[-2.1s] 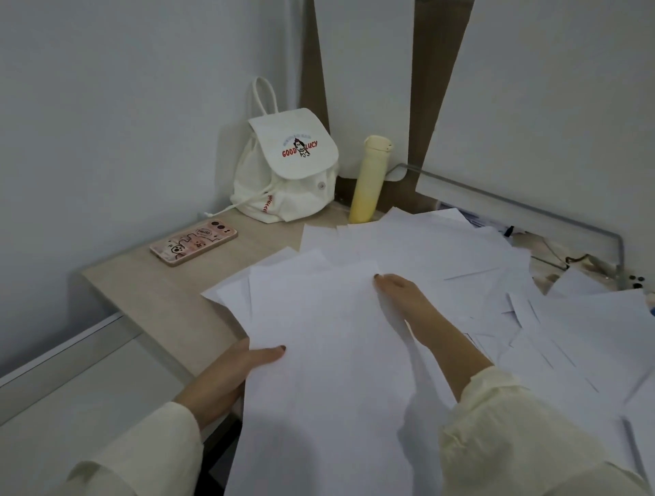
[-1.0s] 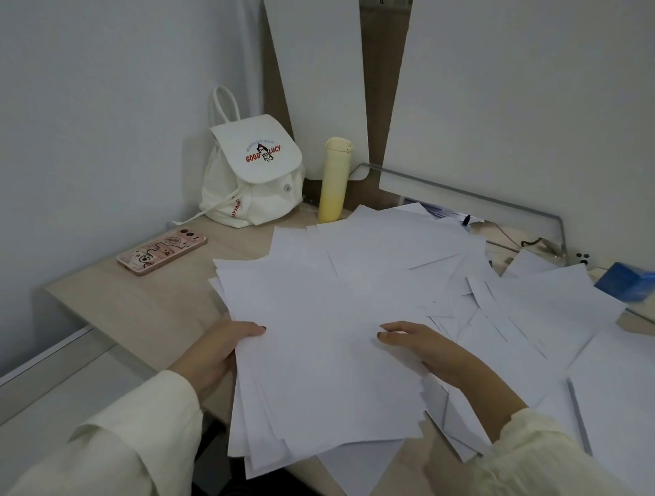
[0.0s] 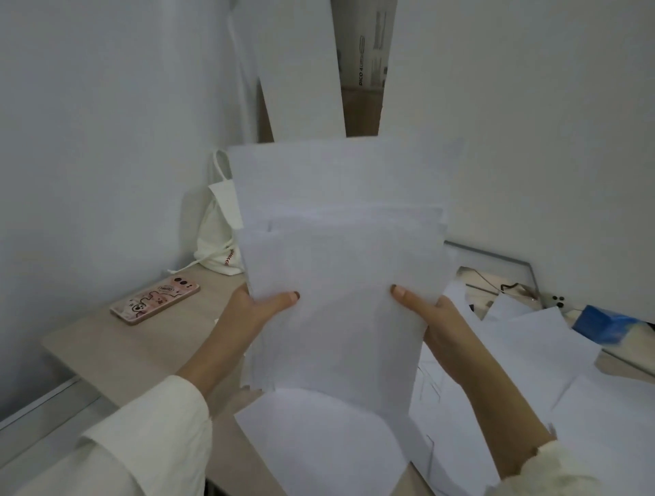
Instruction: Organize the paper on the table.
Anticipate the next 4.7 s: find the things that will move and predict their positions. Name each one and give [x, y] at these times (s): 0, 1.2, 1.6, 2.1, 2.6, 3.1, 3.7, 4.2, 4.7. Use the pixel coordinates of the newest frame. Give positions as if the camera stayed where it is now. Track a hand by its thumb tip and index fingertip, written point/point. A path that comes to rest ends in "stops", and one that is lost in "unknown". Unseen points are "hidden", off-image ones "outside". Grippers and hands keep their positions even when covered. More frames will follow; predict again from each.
stack of white paper sheets: [341, 291] [364, 308] [523, 412] outside [615, 488] stops
stack of white paper sheets: hidden hidden hidden hidden hidden [341, 338] [323, 336] [326, 331] [319, 321]
left hand: [297, 295]/[294, 277] [311, 308]/[315, 301] [457, 364]/[469, 367] outside outside/[585, 495] [331, 368]/[327, 347] [260, 352]/[251, 349] [263, 339]/[251, 315] [270, 342]/[255, 316]
right hand: [396, 288]/[384, 276] [425, 342]/[413, 331] [626, 429]/[612, 409] outside outside [422, 390]/[427, 373] [373, 338]/[375, 330] [402, 305]/[424, 317] [375, 289]/[380, 298]

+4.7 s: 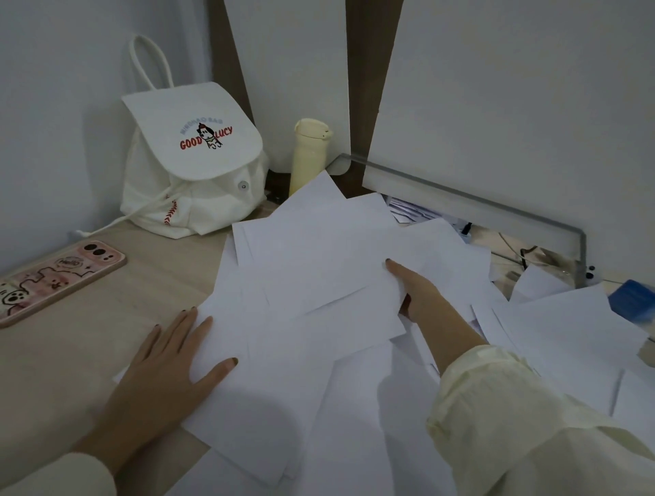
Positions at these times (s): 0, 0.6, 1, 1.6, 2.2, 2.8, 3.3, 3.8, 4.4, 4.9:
stack of white paper sheets: [302, 312] [341, 324] [351, 336] [318, 360] [331, 458] [340, 444] outside [325, 436] [313, 447] [319, 495]
left hand: [225, 363]/[208, 306] [246, 332]/[195, 308] [233, 330]/[227, 324] outside/[5, 324] [235, 454]/[237, 425] [160, 441]/[185, 432] outside [191, 325]/[220, 332] [221, 439]/[207, 400] [195, 464]/[221, 470]
right hand: [379, 265]/[383, 274] [454, 298]/[446, 297] [455, 346]/[454, 331] [474, 429]/[456, 404] [433, 430]/[407, 432] [444, 464]/[420, 424] [457, 476]/[455, 478] [431, 457]/[413, 461] [429, 456]/[399, 434] [457, 451]/[445, 457]

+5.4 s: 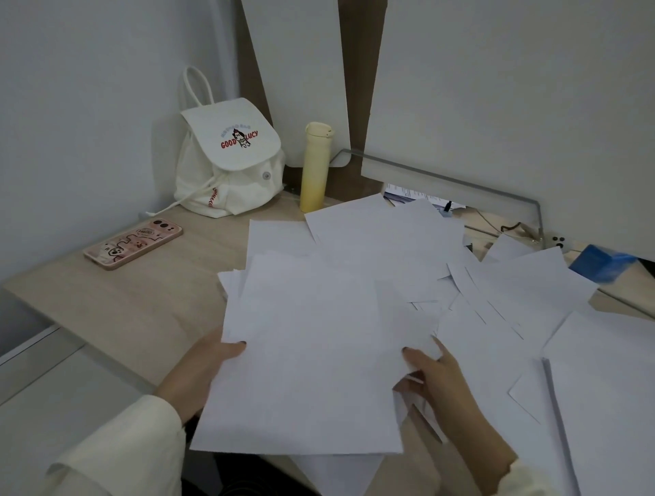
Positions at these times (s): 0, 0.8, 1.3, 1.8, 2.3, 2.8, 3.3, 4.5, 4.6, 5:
stack of white paper sheets: [312, 353] [301, 372] [313, 357] [322, 347] [340, 326] [324, 341] [321, 357] [344, 250] [342, 257] [345, 236]
left hand: [250, 341]/[257, 330] [243, 354]/[250, 349] [246, 349]/[260, 346] [273, 354]/[277, 348] [262, 345]/[270, 366] [248, 358]/[251, 377] [256, 325]/[242, 327] [299, 218]/[286, 205] [283, 209]/[270, 192] [286, 243]/[275, 232]
right hand: [400, 353]/[393, 344] [395, 338]/[384, 335] [407, 351]/[404, 358] [408, 347]/[403, 355] [433, 330]/[423, 339] [400, 405]/[392, 419] [382, 336]/[383, 336] [409, 239]/[391, 224] [430, 233]/[411, 222] [400, 268]/[390, 250]

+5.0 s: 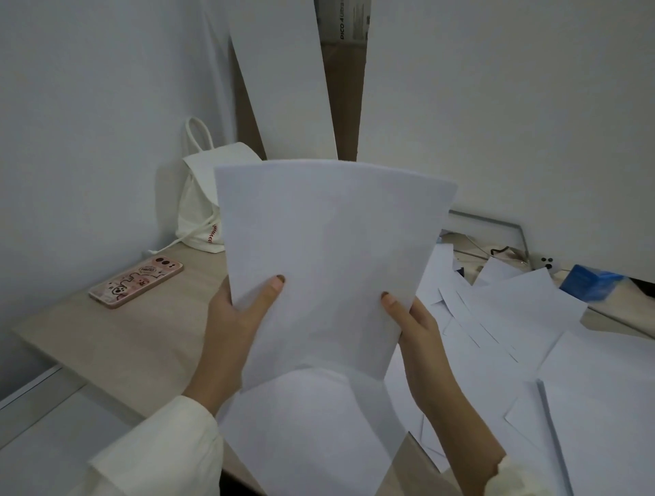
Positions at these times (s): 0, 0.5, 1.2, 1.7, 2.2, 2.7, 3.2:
stack of white paper sheets: [327, 271] [415, 305] outside outside [646, 474] [646, 474] hidden
fanned bunch of white paper sheets: hidden hidden hidden [354, 370] [354, 370] [310, 353] [318, 315]
left hand: [276, 279]/[266, 269] [331, 289]/[339, 286] [605, 483]/[600, 457] outside/[578, 487] [351, 401]/[314, 342] [272, 349]/[258, 332] [260, 294]/[235, 288]
right hand: [384, 297]/[374, 281] [478, 313]/[469, 313] outside outside [498, 471]/[483, 424] [377, 362]/[374, 340] [408, 298]/[430, 284]

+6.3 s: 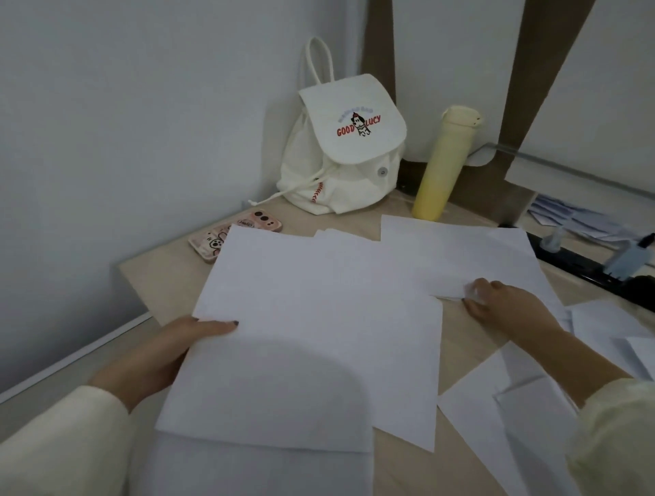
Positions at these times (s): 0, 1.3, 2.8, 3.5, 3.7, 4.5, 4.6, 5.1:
fanned bunch of white paper sheets: [297, 353] [314, 353] [346, 392] [295, 383] [322, 372] [442, 450] [426, 477] [419, 461]
left hand: [249, 331]/[256, 328] [250, 341]/[241, 330] [275, 378]/[291, 366] [237, 386]/[236, 364] [219, 442]/[247, 367] [362, 404]/[372, 405] [348, 406]/[355, 403] [343, 410]/[348, 399]
right hand: [465, 292]/[478, 286] [510, 299]/[518, 294] [445, 411]/[434, 395] [576, 414]/[532, 334] [567, 344]/[510, 320] [588, 472]/[572, 491] outside [549, 437]/[556, 445]

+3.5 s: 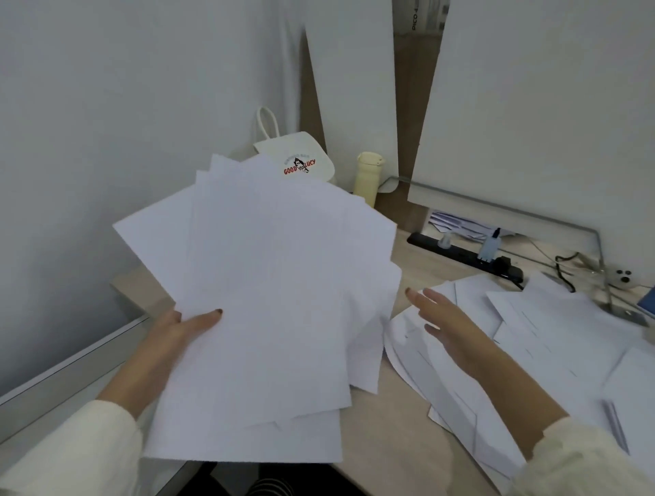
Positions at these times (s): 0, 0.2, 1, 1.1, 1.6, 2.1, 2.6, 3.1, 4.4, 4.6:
fanned bunch of white paper sheets: [268, 312] [284, 299] [366, 357] [357, 374] [357, 380] [343, 380] [324, 372] [325, 345] [343, 366] [345, 360]
left hand: [232, 313]/[230, 305] [233, 309]/[239, 298] [314, 340]/[320, 338] [305, 344]/[310, 345] [302, 350]/[306, 348] [286, 340]/[299, 342] [282, 356]/[287, 347] [270, 334]/[284, 328] [253, 298]/[259, 301] [269, 288]/[279, 289]
right hand: [408, 291]/[413, 282] [416, 271]/[397, 272] [445, 350]/[438, 363] [432, 374]/[431, 412] [436, 350]/[442, 355] [427, 350]/[428, 353] [436, 355]/[445, 345] [418, 332]/[400, 329] [460, 361]/[449, 349] [446, 351]/[437, 346]

